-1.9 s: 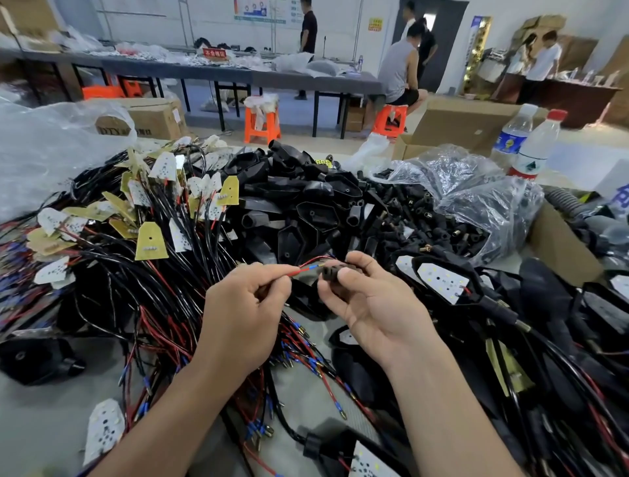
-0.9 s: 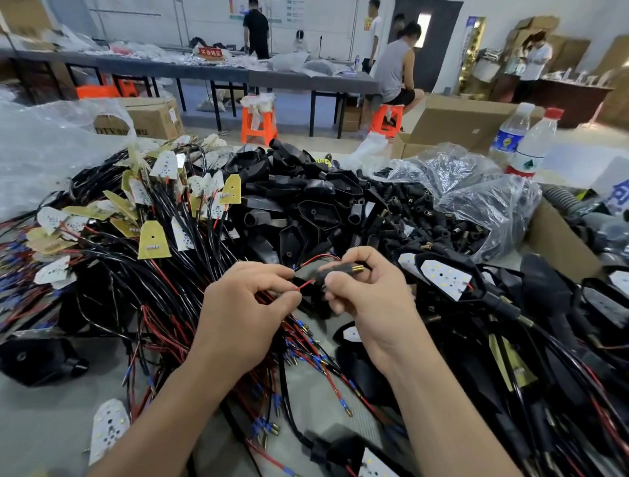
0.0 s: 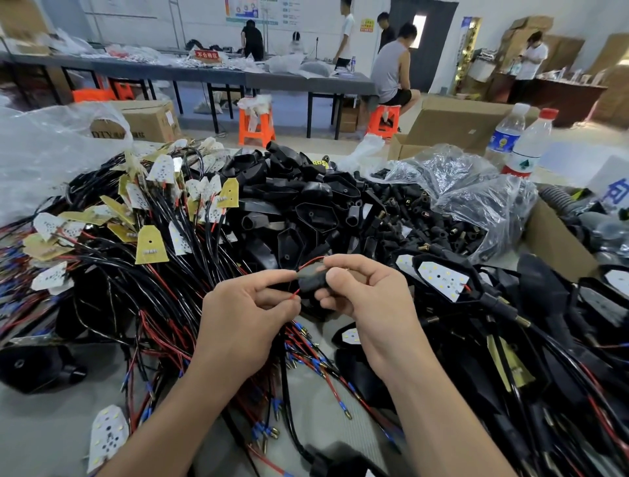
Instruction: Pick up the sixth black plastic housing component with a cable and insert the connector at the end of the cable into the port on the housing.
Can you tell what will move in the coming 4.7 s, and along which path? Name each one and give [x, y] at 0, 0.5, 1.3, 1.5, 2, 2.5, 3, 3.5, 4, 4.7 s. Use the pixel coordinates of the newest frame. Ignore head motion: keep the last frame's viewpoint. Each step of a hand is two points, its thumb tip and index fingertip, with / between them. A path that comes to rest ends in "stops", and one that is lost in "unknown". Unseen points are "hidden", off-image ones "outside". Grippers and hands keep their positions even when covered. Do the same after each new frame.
black rubber stem connector with brass thread: [311, 281] [314, 293] [294, 278] [292, 284] [296, 283] [278, 278] [271, 276] [270, 274] [270, 272] [267, 280]
black housing with cable and LED board: [346, 466] [341, 472] [333, 471] [339, 473] outside outside hidden hidden hidden hidden
left hand: [299, 304]/[300, 272] [327, 316]/[326, 271] [299, 285]/[313, 276] [297, 289]/[310, 282] [302, 291]/[313, 281] [290, 278]/[302, 274] [277, 278]/[284, 273] [274, 275]/[280, 269] [276, 271]/[281, 269] [287, 283]/[274, 270]
right hand: [327, 277]/[322, 266] [336, 264]/[319, 277] [317, 278]/[320, 259] [346, 262]/[333, 250] [325, 274]/[317, 264] [320, 276]/[292, 282] [317, 301]/[323, 319] [301, 304]/[311, 323] [300, 298]/[315, 323] [317, 282]/[320, 306]

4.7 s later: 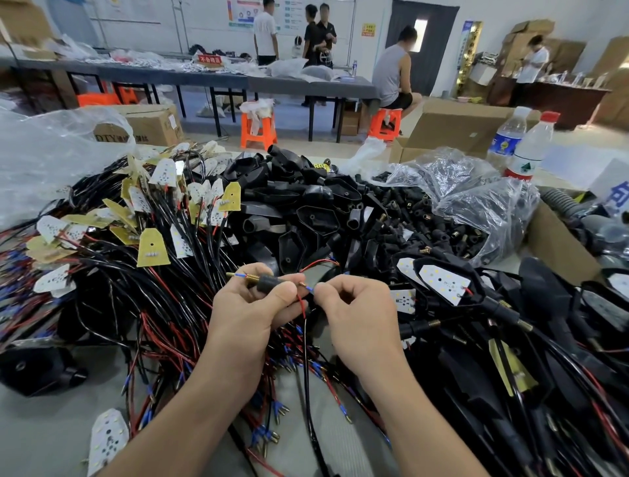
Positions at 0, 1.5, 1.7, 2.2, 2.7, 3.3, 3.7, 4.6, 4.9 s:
black rubber stem connector with brass thread: [267, 283] [263, 271] [275, 275] [269, 275] [280, 283] [268, 274] [282, 281] [283, 316] [275, 337]
black housing with cable and LED board: hidden hidden hidden hidden hidden hidden outside outside [336, 459]
left hand: [288, 286]/[275, 273] [283, 273]/[284, 266] [296, 280]/[301, 272] [286, 277]/[291, 272] [301, 287]/[303, 281] [282, 279]/[287, 274] [298, 289]/[311, 286] [252, 256]/[275, 264] [181, 226]/[201, 227]
right hand: [317, 285]/[320, 310] [304, 291]/[293, 294] [301, 297]/[294, 301] [304, 299]/[297, 318] [304, 301]/[309, 331] [289, 313]/[287, 330] [294, 319]/[293, 313] [286, 345]/[283, 328] [281, 366]/[279, 358]

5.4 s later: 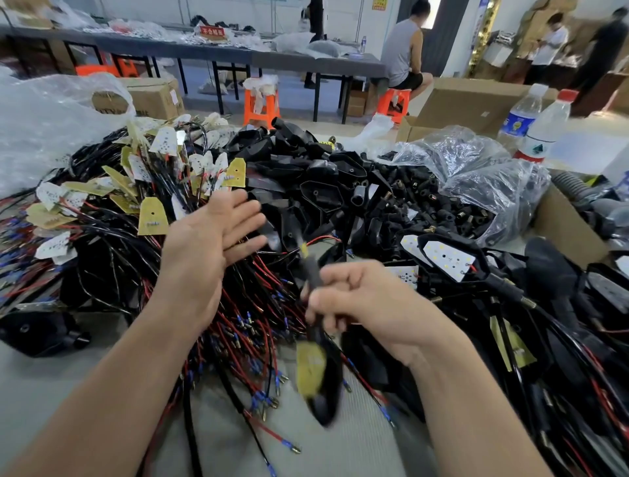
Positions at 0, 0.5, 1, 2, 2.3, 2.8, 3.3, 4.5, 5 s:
black rubber stem connector with brass thread: [312, 272] [384, 226] [364, 241] [364, 254] [375, 255] [365, 254] [349, 251] [345, 245] [335, 235]
black housing with cable and LED board: [319, 376] [305, 273] [291, 256] [291, 255] [304, 260] [288, 257] [283, 258] [292, 256] [284, 251]
left hand: [223, 193]/[246, 197] [302, 269]/[315, 249] [280, 251]/[298, 233] [275, 248]/[281, 226] [284, 258]/[300, 245] [275, 261]/[258, 240] [276, 260]/[280, 238] [281, 257]/[294, 233] [281, 250]/[295, 238]
right hand: [308, 305]/[307, 309] [353, 240]/[350, 233] [334, 255]/[326, 241] [327, 253]/[323, 246] [335, 247]/[332, 250] [330, 258]/[329, 246] [345, 258]/[351, 244] [332, 259]/[329, 234] [327, 244]/[322, 225]

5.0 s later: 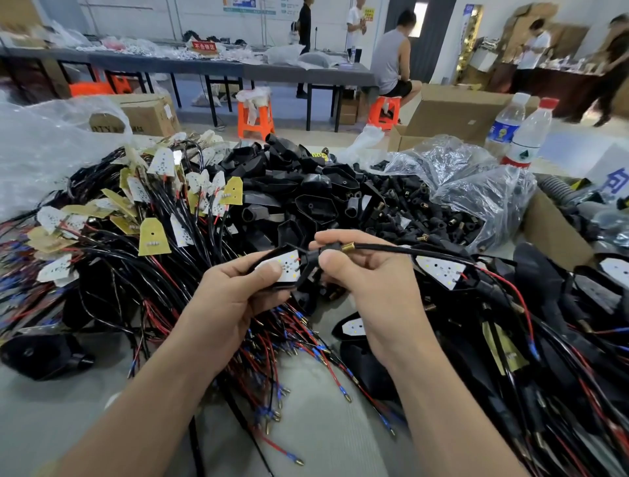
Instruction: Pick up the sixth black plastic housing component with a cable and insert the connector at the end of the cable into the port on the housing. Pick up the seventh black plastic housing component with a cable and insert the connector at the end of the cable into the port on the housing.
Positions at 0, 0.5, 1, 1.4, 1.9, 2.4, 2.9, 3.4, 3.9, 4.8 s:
black rubber stem connector with brass thread: [330, 251] [350, 264] [558, 262] [488, 272] [507, 280] [526, 289] stops
black housing with cable and LED board: [282, 268] [295, 272] [492, 234] [445, 246] [476, 260] stops
black plastic housing shell: [258, 238] [258, 238] [258, 238] [258, 238] [258, 238] [261, 248] [279, 239] [155, 225] [211, 218] [294, 278]
black cable with white LED board: hidden hidden hidden hidden hidden hidden hidden [215, 234] [260, 223] [333, 221]
left hand: [279, 266]/[292, 253] [288, 261]/[295, 271] [466, 260]/[456, 212] [438, 248]/[426, 214] [312, 261]/[303, 221] [255, 259]/[253, 227] [289, 254]/[292, 211] [143, 198]/[178, 212] [208, 188]/[235, 209] [295, 261]/[310, 280]
right hand: [323, 259]/[318, 242] [339, 283]/[336, 220] [569, 278]/[552, 270] [484, 284]/[468, 255] [346, 254]/[330, 227] [273, 254]/[294, 228] [282, 225]/[279, 238] [201, 246]/[230, 243] [266, 191]/[261, 207] [306, 258]/[303, 250]

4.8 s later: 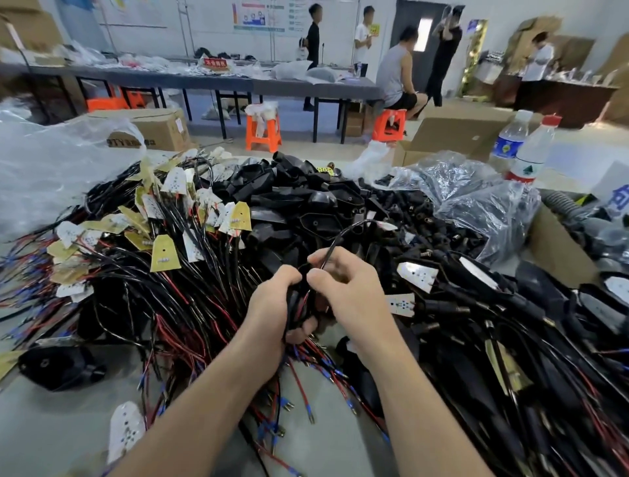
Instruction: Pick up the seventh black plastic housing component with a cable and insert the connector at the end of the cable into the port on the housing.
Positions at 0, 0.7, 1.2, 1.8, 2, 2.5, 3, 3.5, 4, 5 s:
black plastic housing shell: [299, 295] [293, 297] [301, 286] [294, 288] [290, 283] [281, 289] [271, 269] [283, 279] [270, 279] [274, 281]
black cable with white LED board: [337, 239] [359, 255] [378, 251] [370, 218] [366, 201] [349, 210] [352, 221] [367, 238] [370, 243] [367, 237]
left hand: [300, 276]/[314, 295] [291, 273]/[315, 289] [314, 289]/[327, 271] [304, 271]/[314, 270] [289, 258]/[310, 263] [274, 250]/[295, 264] [283, 259]/[283, 249] [303, 276]/[288, 247] [269, 249]/[285, 261] [291, 295]/[301, 265]
right hand: [310, 275]/[308, 266] [331, 271]/[324, 278] [330, 269]/[325, 274] [313, 247]/[310, 256] [303, 244]/[300, 250] [287, 238]/[286, 246] [297, 252]/[295, 255] [314, 260]/[313, 262] [312, 253]/[308, 259] [305, 269]/[309, 256]

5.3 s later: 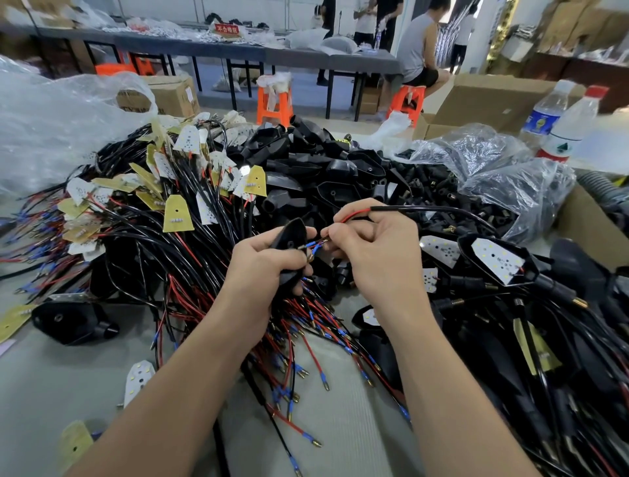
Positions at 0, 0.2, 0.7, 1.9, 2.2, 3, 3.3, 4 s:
black plastic housing shell: [289, 248] [270, 244] [300, 232] [292, 258] [326, 233] [381, 210] [366, 237] [275, 202]
black cable with white LED board: [403, 208] [401, 205] [394, 214] [370, 223] [394, 217] [327, 224] [339, 281] [321, 250]
left hand: [302, 262]/[320, 238] [265, 219]/[301, 228] [302, 226]/[312, 244] [294, 217]/[319, 243] [309, 296]/[345, 234] [237, 259]/[261, 240] [290, 275]/[321, 274] [275, 213]/[301, 209]
right hand: [334, 228]/[332, 226] [331, 228]/[332, 223] [312, 239]/[311, 232] [298, 256]/[292, 255] [319, 243]/[334, 249] [384, 221]/[382, 202] [374, 234]/[350, 214] [308, 262]/[301, 247]

